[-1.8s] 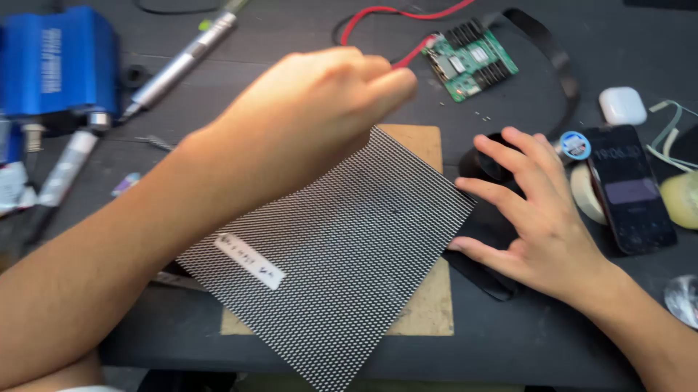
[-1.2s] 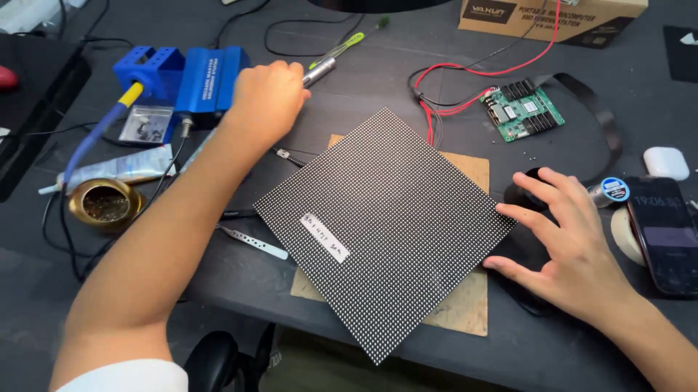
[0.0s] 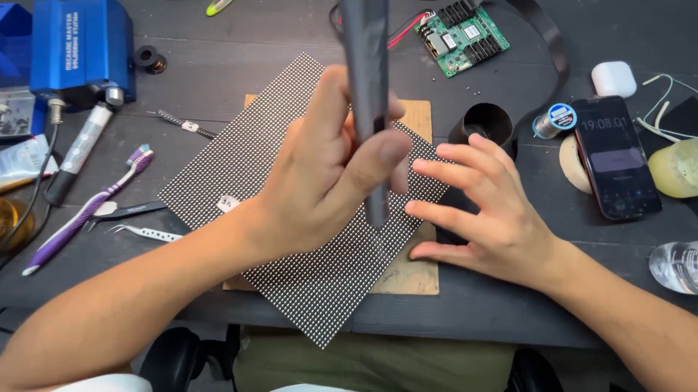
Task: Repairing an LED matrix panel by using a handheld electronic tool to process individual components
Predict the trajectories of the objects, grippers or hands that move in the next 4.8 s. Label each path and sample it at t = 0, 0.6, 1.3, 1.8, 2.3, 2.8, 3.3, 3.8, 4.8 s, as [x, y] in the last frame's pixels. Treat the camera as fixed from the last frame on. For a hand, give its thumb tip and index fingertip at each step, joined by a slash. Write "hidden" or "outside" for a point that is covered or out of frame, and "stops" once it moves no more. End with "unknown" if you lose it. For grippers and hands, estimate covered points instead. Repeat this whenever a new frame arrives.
silver cylindrical electric pen tool: [370, 103] [370, 169] [401, 204] [402, 201] [406, 196] [415, 194] [417, 193] [418, 192] [367, 151]
left hand: [398, 141]/[391, 117] [409, 216]/[407, 154] [419, 246]/[413, 168] [418, 237]/[412, 167] [422, 235]/[413, 164] [425, 235]/[417, 179] [426, 233]/[418, 178] [427, 237]/[415, 180] [398, 194]/[368, 150]
right hand: [409, 254]/[409, 208] [419, 233]/[404, 233] [421, 236]/[431, 246] [423, 235]/[434, 248] [425, 230]/[436, 250] [424, 230]/[442, 253] [424, 234]/[438, 256] [424, 234]/[442, 256] [410, 239]/[399, 236]

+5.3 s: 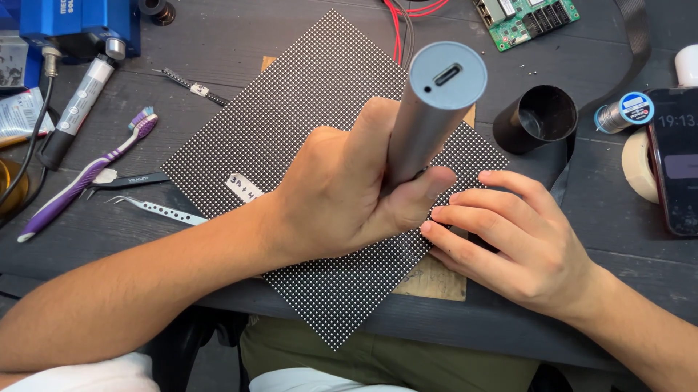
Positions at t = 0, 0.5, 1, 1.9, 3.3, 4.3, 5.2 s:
silver cylindrical electric pen tool: [423, 128] [382, 123] [374, 131] [384, 156] [416, 139] [418, 147] [426, 158]
left hand: [439, 180]/[408, 132] [429, 187]/[419, 136] [425, 195]/[419, 150] [429, 221]/[413, 195] [432, 193]/[394, 149] [431, 195]/[397, 148] [433, 202]/[413, 150]
right hand: [436, 242]/[430, 228] [417, 298]/[408, 238] [411, 303]/[415, 235] [410, 306]/[421, 236] [437, 231]/[420, 225] [434, 235]/[419, 227] [433, 235]/[425, 231]

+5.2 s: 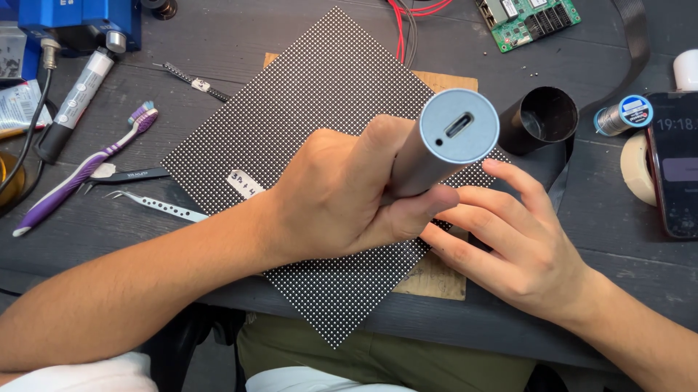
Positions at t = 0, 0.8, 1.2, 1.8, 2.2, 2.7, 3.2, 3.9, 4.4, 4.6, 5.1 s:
silver cylindrical electric pen tool: [432, 156] [433, 156] [431, 152] [433, 150] [435, 149] [380, 109] [378, 93] [382, 91] [383, 92] [384, 92] [391, 103]
left hand: [438, 199]/[419, 148] [441, 195]/[421, 144] [439, 193]/[417, 142] [439, 191]/[420, 141] [442, 190]/[420, 144] [415, 170]/[394, 119] [406, 147]/[380, 113] [408, 146]/[386, 113] [408, 146]/[386, 113] [411, 151]/[386, 111] [412, 155]/[380, 116]

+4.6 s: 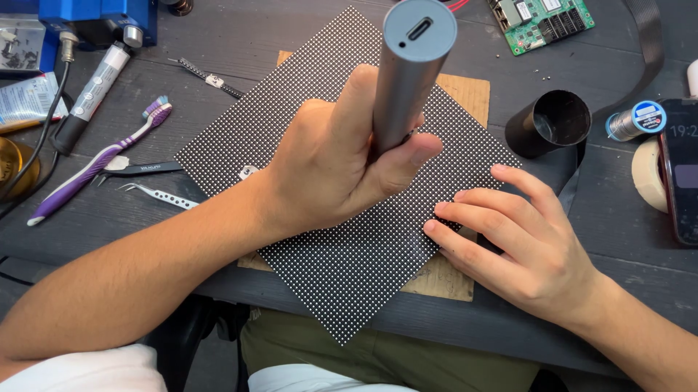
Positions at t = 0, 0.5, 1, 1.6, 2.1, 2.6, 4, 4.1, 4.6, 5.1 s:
silver cylindrical electric pen tool: [404, 90] [409, 102] [410, 114] [410, 112] [413, 116] [415, 116] [421, 53] [421, 53] [423, 56] [421, 67]
left hand: [428, 149]/[404, 110] [429, 153]/[397, 114] [427, 159]/[401, 107] [427, 156]/[400, 113] [428, 155]/[401, 115] [431, 155]/[402, 119] [450, 112]/[430, 87] [447, 113]/[428, 89] [450, 111]/[431, 90] [446, 120]/[427, 88]

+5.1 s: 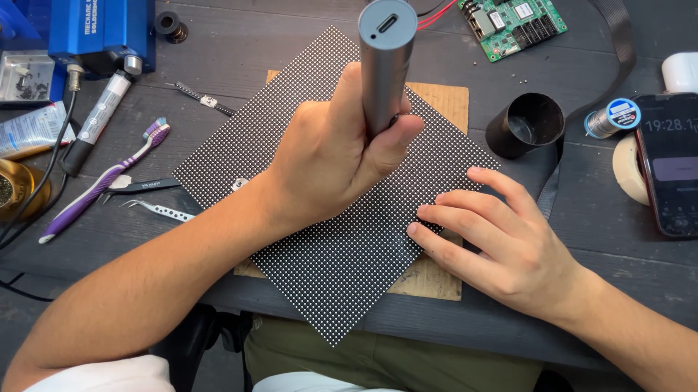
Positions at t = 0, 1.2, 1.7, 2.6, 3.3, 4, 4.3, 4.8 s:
silver cylindrical electric pen tool: [384, 81] [391, 81] [395, 84] [421, 98] [423, 99] [421, 103] stops
left hand: [409, 128]/[392, 99] [412, 130]/[393, 104] [428, 139]/[402, 107] [444, 152]/[410, 129] stops
right hand: [433, 236]/[414, 228] [429, 242]/[404, 236] stops

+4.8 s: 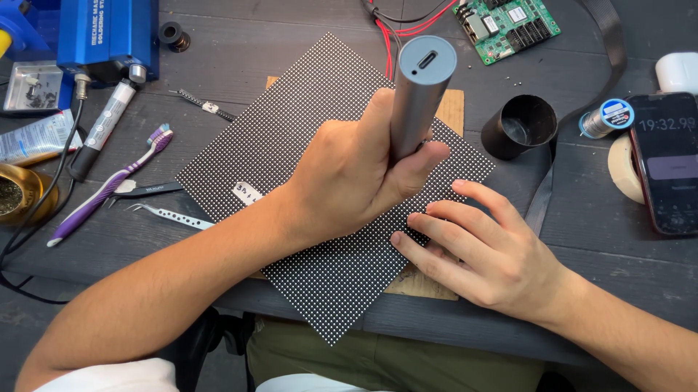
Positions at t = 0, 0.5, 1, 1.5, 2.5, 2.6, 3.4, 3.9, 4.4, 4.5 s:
silver cylindrical electric pen tool: [413, 109] [415, 110] [415, 109] [413, 105] [459, 117] [459, 117] [460, 143] [464, 135] stops
left hand: [437, 155]/[401, 133] [434, 155]/[409, 127] [435, 153]/[410, 126] [437, 155]/[412, 132] [473, 174]/[447, 126] [473, 174]/[444, 129] [470, 185]/[435, 148] [473, 181]/[442, 141] stops
right hand: [424, 238]/[397, 236] [426, 241]/[395, 235] [427, 241]/[396, 235] [428, 241]/[399, 236] [427, 238]/[410, 237] stops

